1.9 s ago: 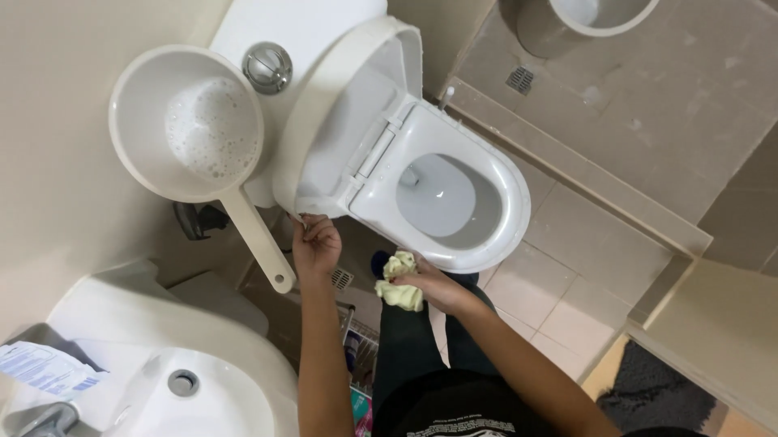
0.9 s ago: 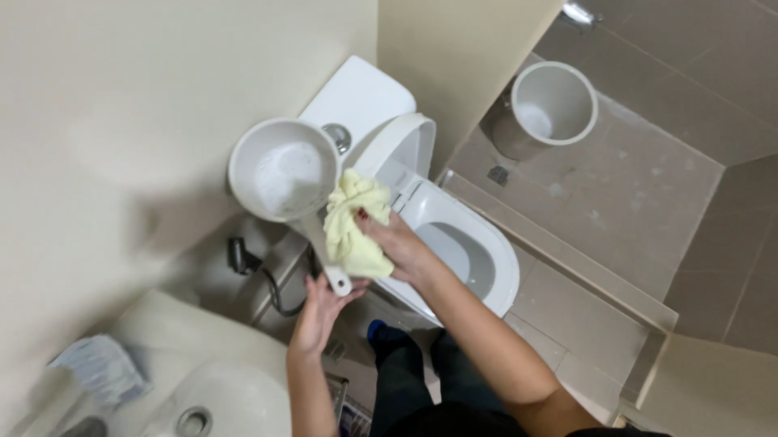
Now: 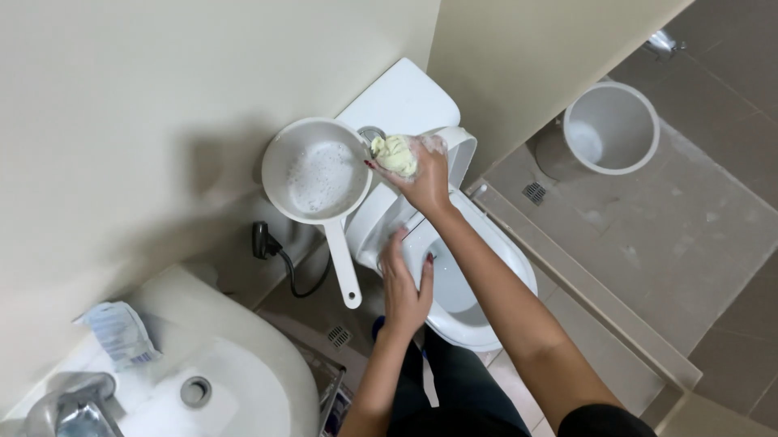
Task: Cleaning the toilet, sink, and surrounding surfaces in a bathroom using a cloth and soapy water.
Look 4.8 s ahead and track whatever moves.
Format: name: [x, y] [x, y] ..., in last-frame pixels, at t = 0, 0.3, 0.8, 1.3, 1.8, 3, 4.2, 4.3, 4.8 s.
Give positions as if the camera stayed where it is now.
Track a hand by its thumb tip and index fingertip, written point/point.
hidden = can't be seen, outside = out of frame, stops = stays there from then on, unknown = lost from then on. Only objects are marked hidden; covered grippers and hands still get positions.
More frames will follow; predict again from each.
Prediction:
pale yellow cloth: [394, 155] [426, 125] [488, 138] [399, 236] [389, 252] [377, 269] [378, 278] [397, 280] [462, 265]
white toilet lid: [411, 194] [414, 180] [423, 175] [446, 195] [444, 206] [417, 226] [402, 193] [410, 192] [405, 197]
left hand: [427, 262]/[400, 230] [428, 229]/[389, 201] [427, 219]/[388, 198] [426, 268]/[396, 249] [405, 298]/[386, 277] [372, 261]/[368, 248] [366, 270]/[376, 265] [383, 267]/[398, 266] [464, 259]/[445, 244]
right hand: [377, 167]/[395, 143] [411, 127]/[420, 114] [490, 115]/[484, 118] [398, 253]/[402, 216] [391, 268]/[390, 229] [452, 205]/[457, 193] [439, 164]/[447, 134] [444, 173]/[469, 142] [474, 254]/[457, 247]

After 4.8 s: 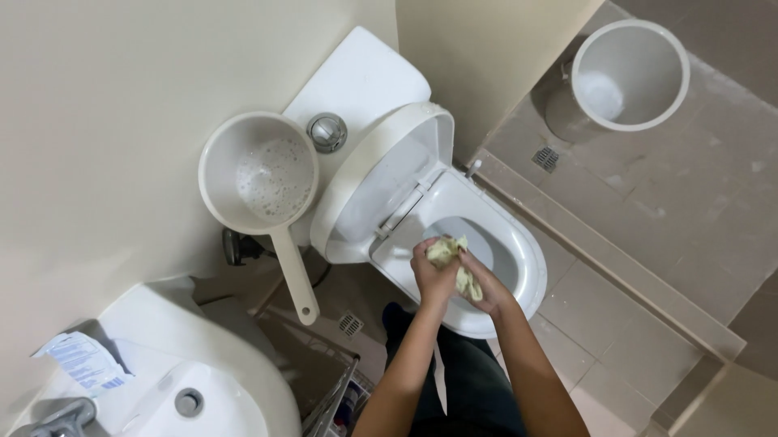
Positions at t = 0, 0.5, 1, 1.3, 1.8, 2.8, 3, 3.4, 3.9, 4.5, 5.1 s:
pale yellow cloth: [453, 263] [471, 279] [473, 276] [455, 283] [403, 321] [502, 322] [551, 323] [487, 326] [472, 303] [505, 315] [453, 272]
left hand: [456, 256]/[434, 240] [449, 266]/[443, 267] [439, 278]/[438, 282] [457, 310]/[452, 310] [355, 341]/[357, 333] [377, 349]/[376, 335] [448, 384]/[448, 350] [438, 282]/[448, 262] [451, 295]/[485, 257] [490, 337]/[493, 302] [286, 334]/[276, 314]
right hand: [463, 252]/[447, 243] [495, 267]/[481, 269] [506, 264]/[503, 262] [472, 291]/[472, 265] [461, 280]/[465, 269] [701, 255]/[709, 237] outside [556, 405]/[539, 371] [528, 350]/[523, 315] [538, 279]/[512, 272] [472, 231]/[466, 224]

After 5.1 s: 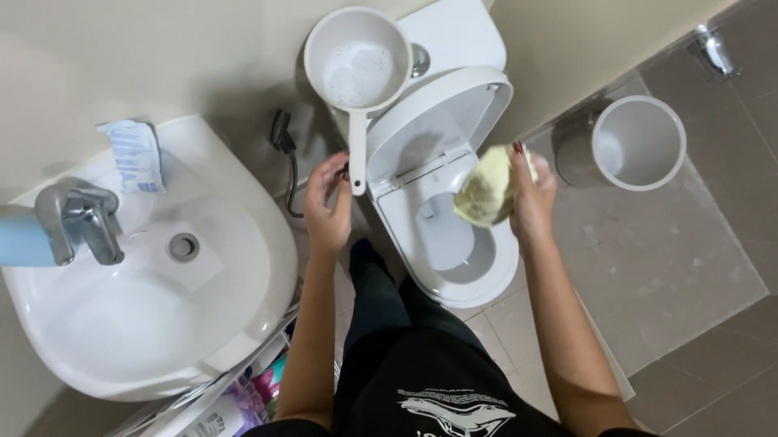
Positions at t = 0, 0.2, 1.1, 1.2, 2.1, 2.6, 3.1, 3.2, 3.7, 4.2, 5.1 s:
pale yellow cloth: [487, 188] [439, 101] [332, 75] [337, 80] [354, 50] [465, 64] [494, 138] [459, 121] [463, 132] [399, 164] [391, 179]
white toilet lid: [435, 124] [435, 124] [435, 124] [435, 124] [435, 124] [435, 124] [458, 102] [458, 94] [453, 105] [457, 104] [448, 111]
left hand: [348, 180]/[347, 160] [343, 154]/[327, 134] [352, 115]/[370, 127] [352, 112]/[367, 130] [323, 118]/[294, 88] [391, 101]/[370, 59] [454, 142]/[436, 98] [448, 141]/[427, 98] [431, 150]/[417, 114] [436, 153]/[417, 111] [433, 162]/[405, 118]
right hand: [520, 157]/[513, 155] [452, 83]/[452, 80] [332, 103]/[352, 65] [338, 103]/[353, 63] [343, 38]/[369, 36] [529, 76]/[485, 37] [524, 146]/[503, 121] [482, 127]/[464, 108] [474, 128]/[459, 120] [395, 167]/[396, 165] [386, 176]/[387, 178]

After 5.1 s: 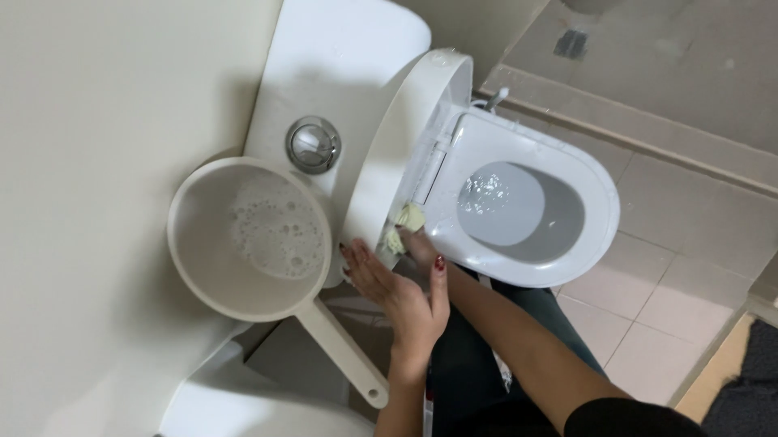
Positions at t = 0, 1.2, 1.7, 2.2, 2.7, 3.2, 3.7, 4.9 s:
pale yellow cloth: [405, 226] [453, 116] [464, 95] [452, 117] [401, 240] [520, 217] [490, 113] [513, 243]
white toilet lid: [405, 155] [404, 148] [402, 154] [405, 153] [404, 156] [405, 151] [393, 165] [362, 172]
left hand: [440, 266]/[362, 253] [453, 268]/[363, 234] [451, 265]/[367, 235] [451, 259]/[367, 230] [452, 256]/[363, 233] [420, 232]/[368, 230] [407, 227]/[370, 240] [422, 215]/[384, 231]
right hand: [398, 231]/[400, 225] [436, 132]/[431, 127] [448, 98]/[454, 94] [444, 119]/[457, 107] [398, 249]/[396, 241] [527, 201]/[504, 198] [486, 111]/[485, 115] [507, 256]/[504, 230]

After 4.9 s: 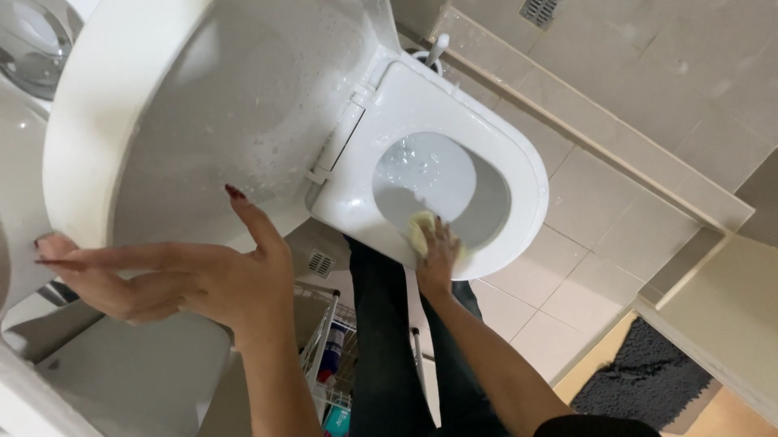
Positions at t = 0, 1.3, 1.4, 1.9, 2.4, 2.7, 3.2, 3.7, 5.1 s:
pale yellow cloth: [432, 239] [384, 121] [363, 145] [430, 271] [534, 197] [491, 266] [505, 305] [597, 294] [490, 122]
white toilet lid: [225, 121] [204, 152] [221, 152] [215, 142] [219, 132] stops
white toilet seat: [434, 176] [434, 176] [434, 176] [434, 176] [434, 176] [434, 176] [446, 189] [454, 190] hidden
left hand: [285, 206]/[181, 239] [228, 230]/[40, 300] [241, 223]/[47, 294] [223, 206]/[36, 300] [355, 242]/[278, 271] [463, 286]/[460, 243] [483, 267]/[472, 242] [528, 288]/[499, 261] unknown
right hand: [423, 252]/[424, 222] [363, 139]/[383, 105] [346, 163]/[363, 128] [432, 287]/[416, 262] [521, 220]/[532, 184] [494, 290]/[481, 258] [512, 325]/[496, 300] [590, 308]/[602, 298] [467, 143]/[492, 99]

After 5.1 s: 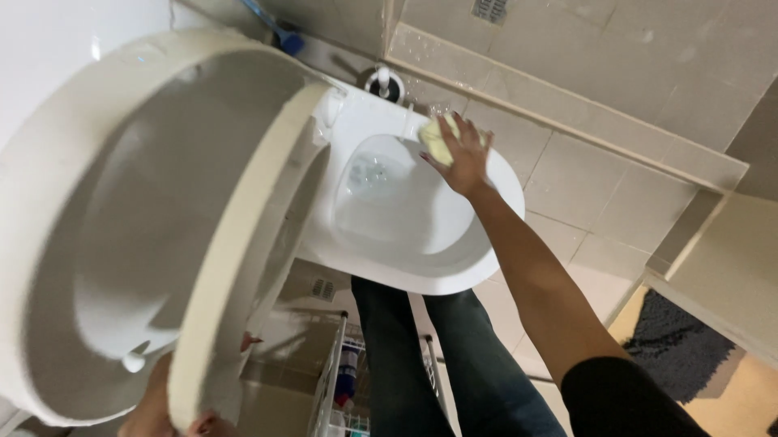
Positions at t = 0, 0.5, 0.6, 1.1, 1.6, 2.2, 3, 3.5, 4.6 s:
pale yellow cloth: [441, 138] [506, 209] [500, 243] [334, 262] [368, 296] [361, 181] [381, 304] [526, 285] [515, 332]
white toilet seat: hidden hidden hidden [219, 244] [232, 264] [240, 277] [227, 266] [234, 252] [245, 253]
right hand: [424, 162]/[439, 117] [499, 228]/[511, 191] [493, 259]/[504, 226] [363, 272]/[335, 246] [389, 296]/[355, 285] [369, 194]/[349, 174] [402, 313]/[362, 304] [523, 294]/[530, 273] [546, 321]/[554, 317]

